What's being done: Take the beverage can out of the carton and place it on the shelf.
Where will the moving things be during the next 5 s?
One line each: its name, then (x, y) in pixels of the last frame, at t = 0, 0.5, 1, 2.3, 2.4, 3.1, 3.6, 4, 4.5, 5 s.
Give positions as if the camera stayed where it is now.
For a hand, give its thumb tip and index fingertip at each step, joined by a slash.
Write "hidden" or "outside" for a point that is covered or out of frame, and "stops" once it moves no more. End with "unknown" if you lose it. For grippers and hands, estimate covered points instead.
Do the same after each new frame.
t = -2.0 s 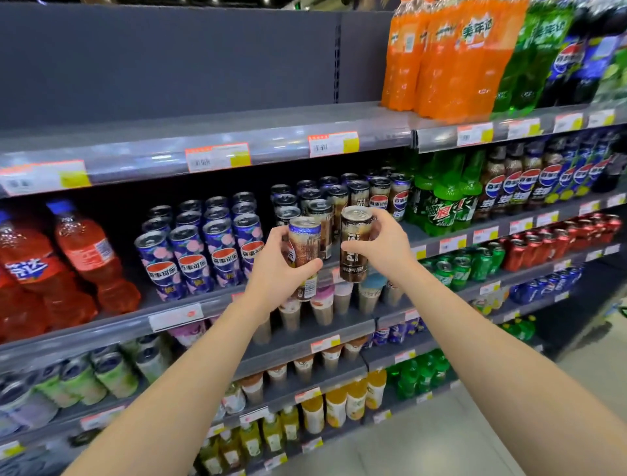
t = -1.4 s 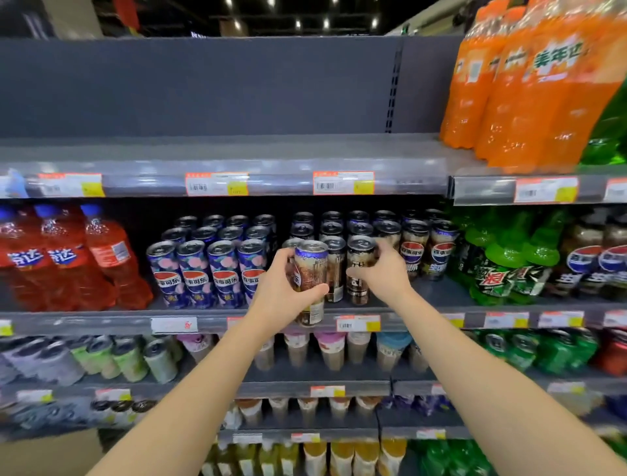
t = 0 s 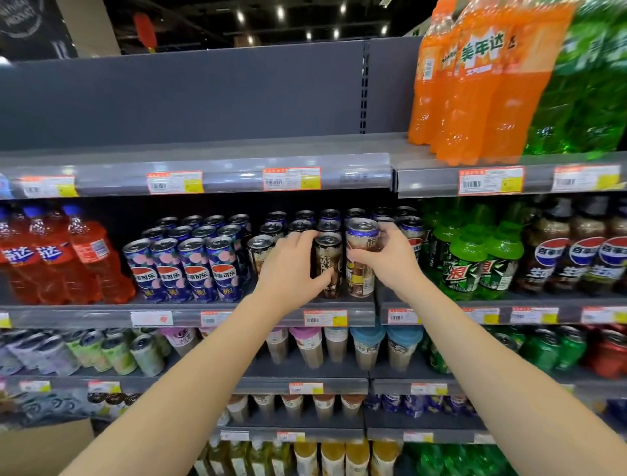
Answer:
left hand: (331, 268)/(314, 230) (307, 283)/(295, 253) (304, 301)/(291, 272) outside outside outside outside outside outside outside
right hand: (348, 255)/(366, 227) (347, 262)/(366, 240) (347, 262)/(374, 242) outside outside outside outside outside outside outside

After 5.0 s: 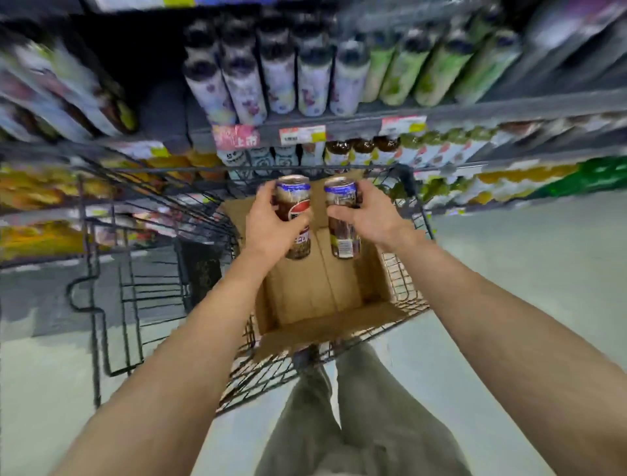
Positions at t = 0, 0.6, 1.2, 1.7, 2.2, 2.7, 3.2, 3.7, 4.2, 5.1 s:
brown Pepsi can with blue rim: (294, 216) outside hidden outside outside outside outside outside outside outside
brown Pepsi can with blue rim: (342, 218) outside hidden outside outside outside outside outside stops
left hand: (314, 212)/(284, 186) outside unknown
right hand: (325, 211)/(339, 193) outside unknown

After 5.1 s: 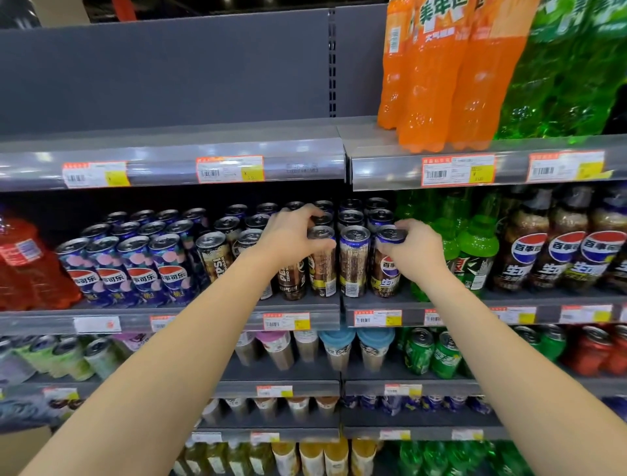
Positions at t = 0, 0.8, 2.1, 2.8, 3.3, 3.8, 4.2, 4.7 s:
left hand: (336, 241)/(321, 211) (336, 247)/(322, 218) (333, 249)/(322, 218) (334, 247)/(319, 215) (328, 247)/(326, 219) (328, 251)/(325, 221) (325, 251)/(317, 221) (326, 246)/(320, 219)
right hand: (379, 242)/(397, 225) (353, 240)/(358, 207) (341, 245)/(358, 225) (336, 246)/(346, 219) (338, 240)/(362, 228) (337, 241)/(357, 218) (337, 243)/(360, 227) (337, 244)/(358, 222)

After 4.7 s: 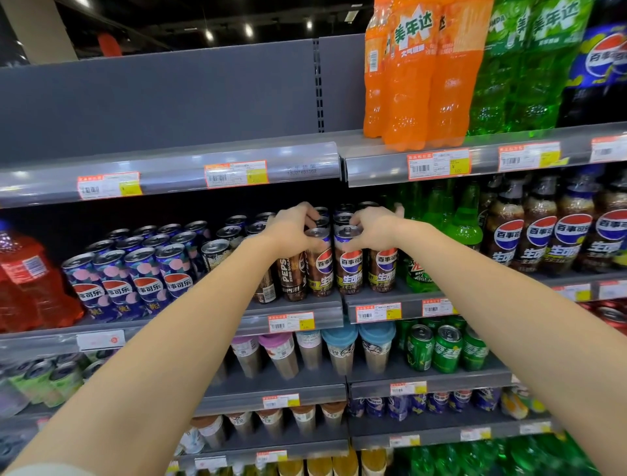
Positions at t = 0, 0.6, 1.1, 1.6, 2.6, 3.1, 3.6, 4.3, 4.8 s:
brown Pepsi can with blue rim: (383, 267) (383, 267) (383, 267) (380, 259) (374, 237) stops
brown Pepsi can with blue rim: (349, 260) (349, 260) (349, 259) (349, 259) (348, 266) (347, 265) (343, 234) stops
brown Pepsi can with black rim: (265, 286) (265, 286) (265, 286) (265, 286) (265, 286) (265, 286) (265, 286) (258, 272) (256, 270)
left hand: (326, 244)/(318, 220) (324, 249)/(317, 221) (328, 250)/(311, 221) (322, 251)/(312, 221) (305, 244)/(290, 236) (299, 243)/(281, 226) (292, 249)/(278, 222) (258, 249)/(259, 227) (212, 228)/(226, 228)
right hand: (336, 242)/(353, 222) (337, 239)/(350, 219) (346, 240)/(354, 212) (371, 246)/(380, 225) (332, 254)/(328, 228) (305, 251)/(323, 232) (287, 247)/(300, 216) (258, 251)/(266, 222) (244, 260)/(255, 233)

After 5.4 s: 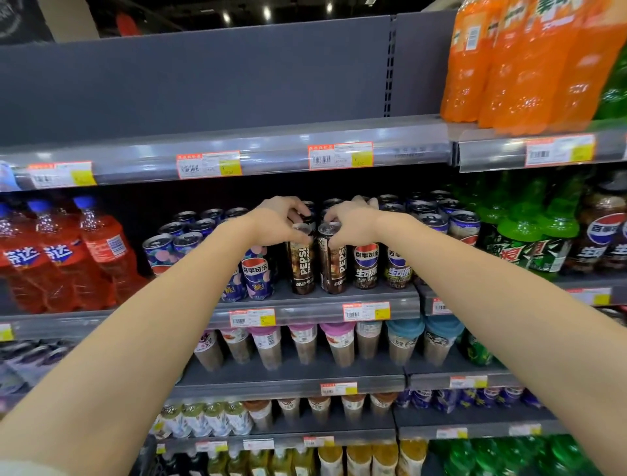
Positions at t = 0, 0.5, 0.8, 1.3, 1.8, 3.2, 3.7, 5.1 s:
left hand: (311, 243)/(309, 217) (318, 224)/(289, 220) (317, 231)/(296, 221) (322, 244)/(295, 231) (308, 246)/(293, 224) (313, 241)/(298, 237) (312, 242)/(299, 237) (306, 241)/(298, 235)
right hand: (327, 243)/(325, 216) (322, 237)/(335, 223) (317, 237)/(343, 226) (322, 246)/(335, 223) (330, 240)/(339, 220) (338, 236)/(353, 205) (321, 243)/(351, 232) (330, 238)/(343, 227)

